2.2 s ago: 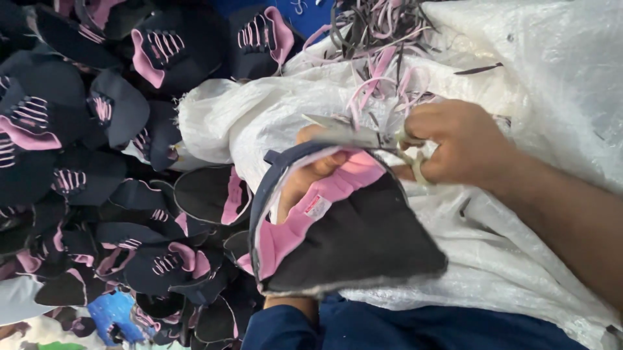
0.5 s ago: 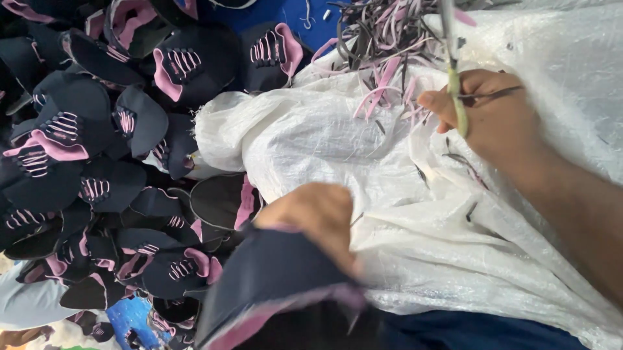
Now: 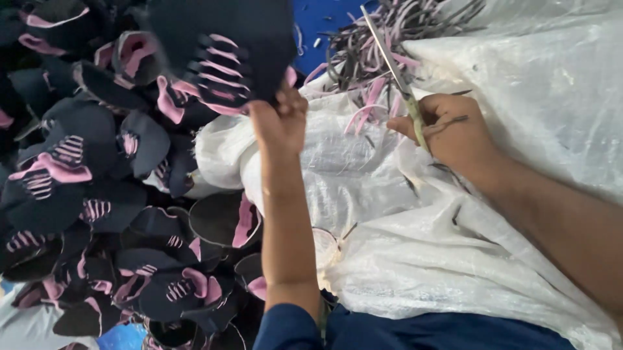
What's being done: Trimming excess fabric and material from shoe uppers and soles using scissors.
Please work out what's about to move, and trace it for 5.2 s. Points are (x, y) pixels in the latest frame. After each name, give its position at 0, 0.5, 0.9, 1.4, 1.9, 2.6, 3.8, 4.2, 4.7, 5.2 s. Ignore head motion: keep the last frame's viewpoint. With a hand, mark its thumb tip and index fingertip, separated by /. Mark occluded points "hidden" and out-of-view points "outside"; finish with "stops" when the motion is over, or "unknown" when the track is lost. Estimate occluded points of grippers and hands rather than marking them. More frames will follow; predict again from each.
scissors with yellow handles: (403, 86) (411, 79) (399, 80) (447, 47) (492, 29) (472, 34) (383, 133) (379, 135) stops
navy shoe upper with pink lining: (224, 49) (82, 184) hidden hidden hidden hidden hidden hidden hidden hidden
left hand: (257, 81)/(279, 84) (167, 187)/(191, 160) (281, 108)/(280, 101) (353, 72)/(349, 63) unknown
right hand: (393, 128)/(411, 134) (399, 119)/(417, 126) (390, 118)/(413, 127) (421, 91)/(423, 112) (450, 68)/(444, 87) (434, 83)/(432, 100) (392, 158)/(418, 146) (392, 159)/(414, 146) stops

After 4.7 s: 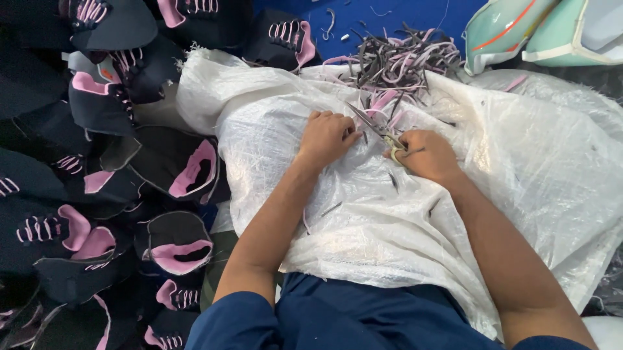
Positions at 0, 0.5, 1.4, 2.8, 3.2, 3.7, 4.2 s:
left hand: (359, 136)/(349, 135) (360, 135)/(350, 134) (361, 132)/(351, 131) (364, 131)/(354, 131) (364, 130)/(353, 130) (364, 129)/(353, 129) (366, 124)/(355, 124)

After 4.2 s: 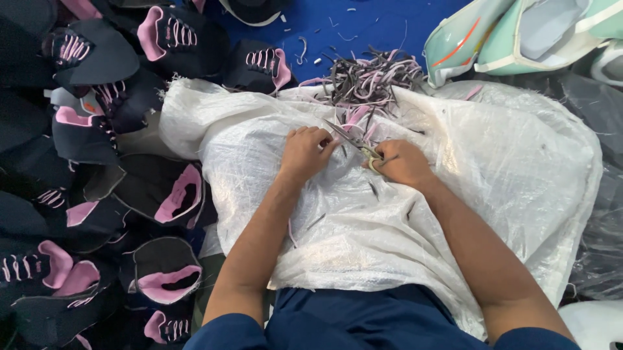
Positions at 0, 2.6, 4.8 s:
scissors with yellow handles: (358, 145) (184, 116) (184, 116)
left hand: (339, 143)/(329, 144) (249, 210)/(167, 174) unknown

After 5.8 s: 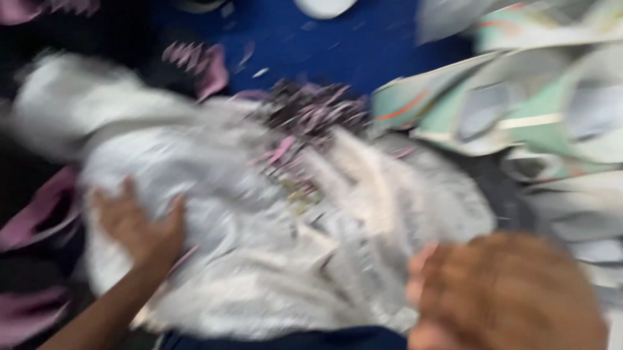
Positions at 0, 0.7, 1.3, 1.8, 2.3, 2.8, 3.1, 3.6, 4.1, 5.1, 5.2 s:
scissors with yellow handles: (292, 185) (271, 187) (261, 172) (431, 131) (415, 124) (379, 155) (385, 161) (406, 149) (421, 150) (295, 207) (291, 205)
mint and white shoe upper with orange stripes: (423, 92) (423, 92) (423, 92) (423, 92) (472, 127) (507, 133) (500, 142) (430, 151) (225, 195) (197, 218) (192, 216)
left hand: (186, 207)/(132, 181) (175, 208)/(118, 182) (170, 195)/(116, 167) (360, 123)/(351, 71) (378, 129)/(366, 120) (402, 140)/(384, 127) (398, 137)/(382, 124) (343, 149)/(318, 138) (184, 161)/(201, 148) (212, 203)/(207, 191) (216, 215)/(207, 187)

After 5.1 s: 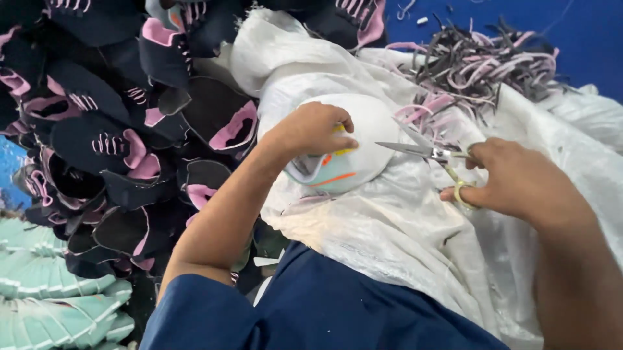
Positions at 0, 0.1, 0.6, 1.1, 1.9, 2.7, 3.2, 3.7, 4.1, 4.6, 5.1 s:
scissors with yellow handles: (436, 154) (431, 152) (429, 162) (418, 161) (413, 162) (412, 161) (404, 161) (416, 161) (381, 164) (417, 165) (405, 160)
left hand: (352, 140)/(347, 130) (353, 152)/(348, 127) (333, 149)/(344, 130) (346, 122)/(348, 120) (342, 142)/(346, 138) (337, 140)/(337, 138) (347, 135)/(343, 136) (351, 121)/(350, 120) (353, 120)/(352, 122) (356, 131)/(349, 121) (360, 133)/(349, 121)
right hand: (447, 194)/(475, 166) (443, 196)/(471, 169) (442, 200)/(467, 174) (440, 193)/(451, 172) (437, 194)/(445, 171) (430, 197)/(443, 177) (429, 193)/(434, 178) (418, 204)/(446, 186) (410, 191)/(415, 182) (428, 207)/(450, 184) (424, 195)/(441, 177)

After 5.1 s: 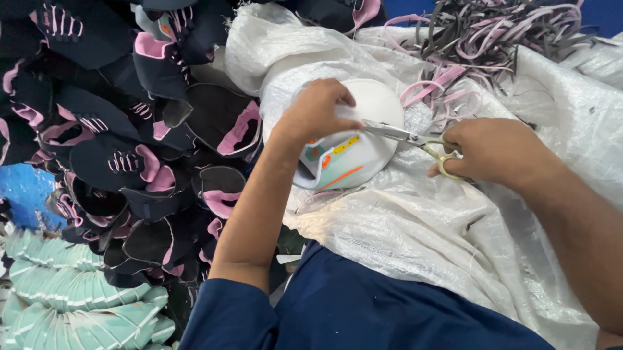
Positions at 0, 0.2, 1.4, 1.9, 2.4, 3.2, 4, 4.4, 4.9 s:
scissors with yellow handles: (414, 139) (419, 139) (426, 116) (428, 115) (468, 89) (436, 121) (407, 128) (402, 127) (419, 132)
mint and white shoe upper with orange stripes: (345, 135) (344, 136) (341, 132) (341, 132) (336, 70) (338, 128) stops
left hand: (361, 118)/(348, 107) (355, 120)/(350, 113) (332, 137)/(339, 116) (320, 122)/(302, 97) (362, 138)/(360, 109) (356, 129)/(343, 102) (350, 96)/(345, 99) (351, 99)/(346, 103) (341, 121)/(357, 106)
right hand: (437, 175)/(455, 152) (438, 174)/(457, 152) (449, 143)/(470, 131) (448, 144)/(472, 130) (475, 127)/(489, 112) (472, 148)/(486, 134) (432, 154)/(445, 134) (433, 149)/(441, 134) (437, 165)/(457, 134)

